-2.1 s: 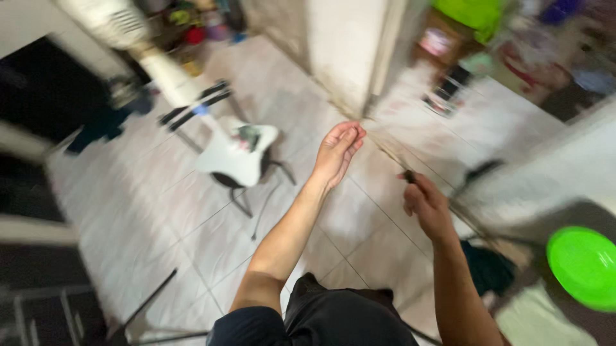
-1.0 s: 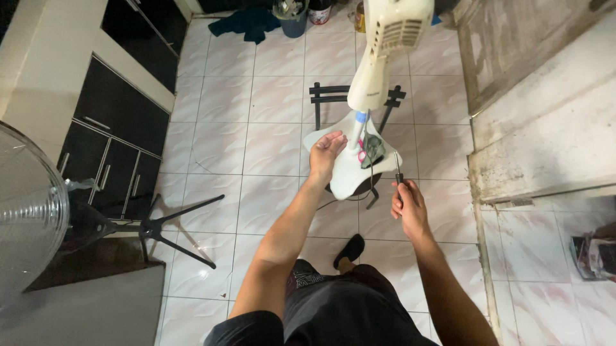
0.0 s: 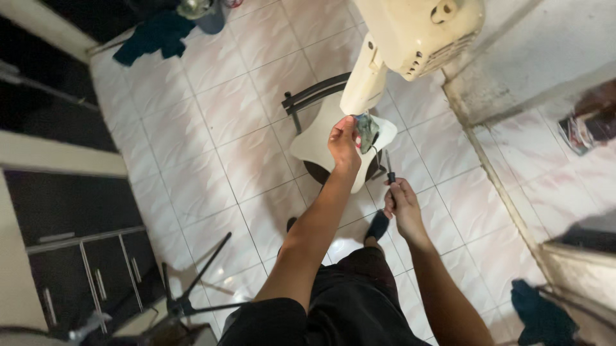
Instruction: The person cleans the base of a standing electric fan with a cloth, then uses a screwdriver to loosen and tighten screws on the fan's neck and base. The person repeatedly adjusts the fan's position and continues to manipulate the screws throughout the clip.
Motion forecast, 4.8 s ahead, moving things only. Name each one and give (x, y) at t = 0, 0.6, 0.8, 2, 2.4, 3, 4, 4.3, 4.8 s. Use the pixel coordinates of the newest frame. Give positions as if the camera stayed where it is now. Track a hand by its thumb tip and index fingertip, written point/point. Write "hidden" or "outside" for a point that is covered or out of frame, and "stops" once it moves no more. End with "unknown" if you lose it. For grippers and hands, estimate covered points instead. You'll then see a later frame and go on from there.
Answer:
black-handled screwdriver: (391, 176) (388, 163) (377, 148) (350, 121) (349, 120) (348, 118) (348, 115) (351, 120) (348, 121)
cream standing fan body: (364, 85) (364, 85) (364, 85) (357, 72) (359, 69) (364, 64) (360, 56) stops
left hand: (350, 118)/(350, 118) (346, 102)/(340, 105) (344, 90)/(330, 83) (333, 100)/(333, 75) (344, 93)/(345, 54) (343, 92)/(342, 51) (339, 83)/(340, 46) (338, 84)/(338, 47) (365, 61)/(370, 23)
right hand: (395, 183)/(385, 184) (392, 169)/(384, 170) (380, 155)/(374, 155) (352, 122)/(352, 118) (349, 135)/(351, 124) (349, 130)/(353, 121) (346, 131)/(348, 122) (357, 120)/(353, 122) (351, 127)/(356, 118)

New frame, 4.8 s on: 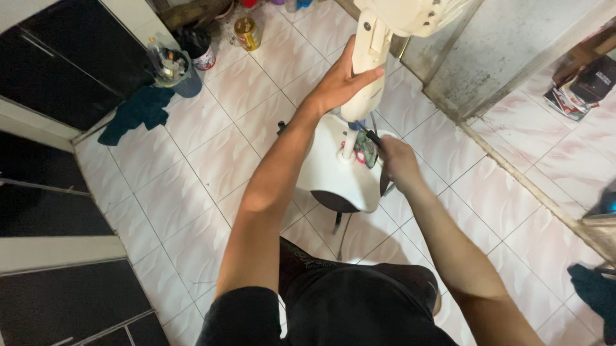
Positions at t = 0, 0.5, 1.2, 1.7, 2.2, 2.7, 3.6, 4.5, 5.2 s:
left hand: (384, 72)/(376, 35) (380, 75)/(374, 40) (379, 74)/(370, 38) (380, 75)/(372, 40) (358, 113)/(346, 81) (360, 113)/(345, 80) (360, 111)/(346, 79) (359, 113)/(346, 96) (359, 117)/(346, 97)

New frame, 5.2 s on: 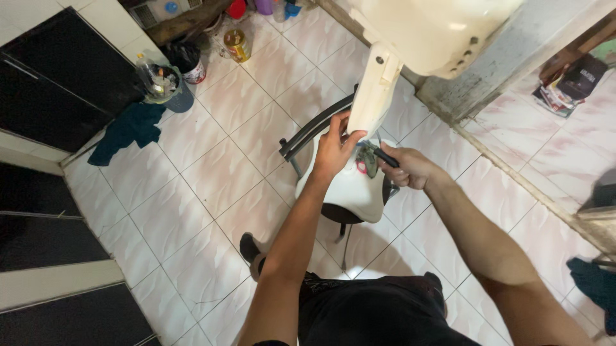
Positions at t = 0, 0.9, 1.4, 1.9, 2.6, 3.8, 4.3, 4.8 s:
left hand: (363, 132)/(349, 113) (362, 131)/(345, 112) (362, 129)/(347, 111) (362, 132)/(347, 114) (366, 132)/(352, 113) (355, 135)/(351, 118) (378, 107)/(370, 78) (377, 104)/(367, 76)
right hand: (382, 152)/(380, 149) (383, 155)/(377, 149) (379, 147)/(380, 162) (389, 174)/(371, 147) (387, 141)/(387, 164) (400, 177)/(380, 156) (385, 158)/(378, 167) (387, 175)/(384, 150)

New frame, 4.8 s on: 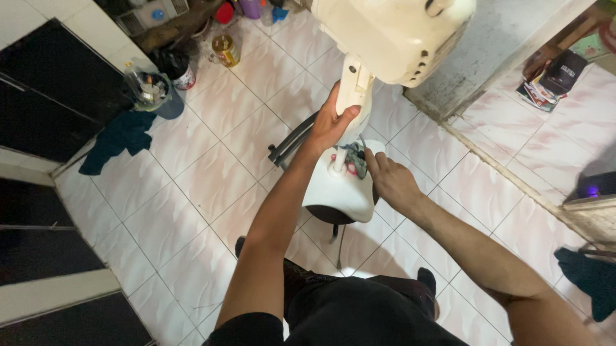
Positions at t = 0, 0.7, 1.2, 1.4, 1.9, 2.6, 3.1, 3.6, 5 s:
cream standing fan body: (353, 107) (354, 104) (355, 102) (355, 102) (353, 96) (352, 102) (352, 102) (351, 106) (339, 100)
left hand: (360, 105)/(351, 78) (337, 138)/(334, 121) (336, 137)/(336, 121) (335, 138)/(335, 121) (334, 135)/(334, 116) (331, 138)/(336, 137) (327, 133)/(338, 130) (326, 134)/(336, 131) (326, 131)/(331, 127)
right hand: (374, 175)/(370, 150) (373, 168)/(371, 153) (372, 153)/(364, 159) (371, 170)/(374, 164) (375, 155)/(369, 167) (373, 152)/(368, 170) (374, 151)/(365, 164) (367, 167)/(366, 149) (366, 167)/(364, 141)

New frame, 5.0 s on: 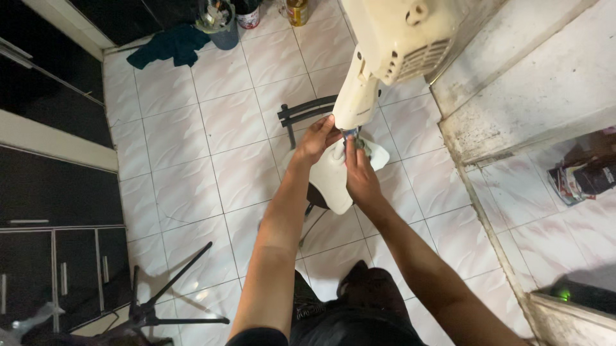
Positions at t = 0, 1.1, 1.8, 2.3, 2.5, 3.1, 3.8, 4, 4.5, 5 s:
black-handled screwdriver: (354, 143) (342, 152) (344, 154) (341, 152) (344, 152) (344, 155) (340, 153) (344, 155) (343, 150) (340, 140)
cream standing fan body: (357, 96) (369, 130) (372, 129) (374, 125) stops
right hand: (340, 160)/(351, 138) (351, 145)/(335, 158) (352, 146)/(341, 162) (350, 149)/(339, 159) (351, 144)/(337, 160) (350, 146)/(338, 164) (348, 154)/(342, 167) (353, 149)/(338, 164) (346, 153)/(349, 152) (340, 165)/(343, 143)

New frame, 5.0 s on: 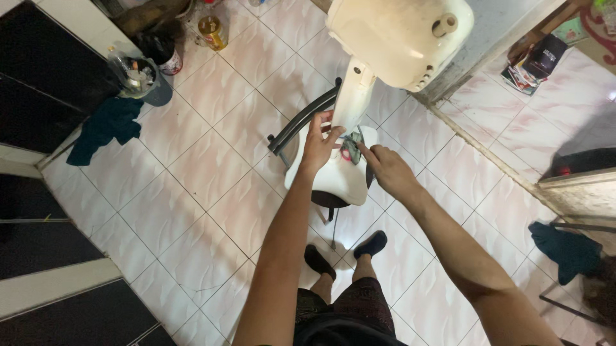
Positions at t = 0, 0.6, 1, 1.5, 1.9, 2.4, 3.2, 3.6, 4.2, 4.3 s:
black-handled screwdriver: (359, 141) (364, 148) (362, 144) (369, 151) (391, 173) (541, 240) outside outside outside outside
cream standing fan body: (352, 100) (351, 98) (353, 101) (349, 106) (339, 102) (318, 106) (318, 106) hidden hidden hidden
left hand: (343, 128)/(334, 113) (341, 127)/(331, 113) (344, 129)/(333, 115) (344, 132)/(332, 117) (341, 138)/(322, 127) (524, 211)/(529, 209) outside outside outside outside
right hand: (372, 163)/(364, 143) (367, 138)/(363, 158) (366, 158)/(365, 143) (372, 141)/(374, 159) (399, 167)/(397, 185) (555, 246)/(528, 250) outside outside outside outside

